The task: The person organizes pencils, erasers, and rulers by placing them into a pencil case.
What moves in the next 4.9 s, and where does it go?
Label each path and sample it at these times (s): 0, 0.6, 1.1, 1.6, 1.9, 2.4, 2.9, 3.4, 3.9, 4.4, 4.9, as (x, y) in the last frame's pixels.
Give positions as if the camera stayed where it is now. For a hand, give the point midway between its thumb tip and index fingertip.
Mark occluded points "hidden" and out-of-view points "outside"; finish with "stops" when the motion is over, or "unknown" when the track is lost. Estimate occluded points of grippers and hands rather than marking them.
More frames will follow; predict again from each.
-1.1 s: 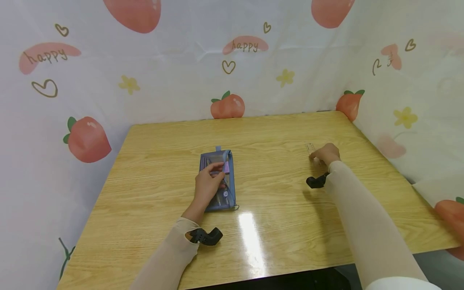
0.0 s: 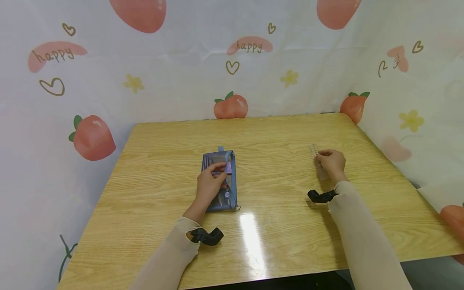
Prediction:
clear plastic ruler: (319, 161) (319, 162) (318, 161) (314, 163) (307, 165) (300, 165) (292, 164) (282, 165) (270, 167) (258, 172) (248, 176)
right hand: (318, 154) (320, 153) (320, 153) (314, 154) (308, 156) (300, 157) (293, 156) (282, 157) (271, 159) (258, 163) (248, 167)

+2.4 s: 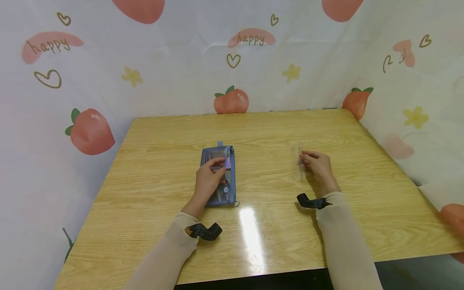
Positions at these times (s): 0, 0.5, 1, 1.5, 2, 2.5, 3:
clear plastic ruler: (301, 162) (293, 161) (283, 162) (271, 164) (259, 169) (248, 173) (239, 178)
right hand: (301, 153) (293, 153) (283, 154) (271, 156) (258, 160) (248, 163) (237, 168)

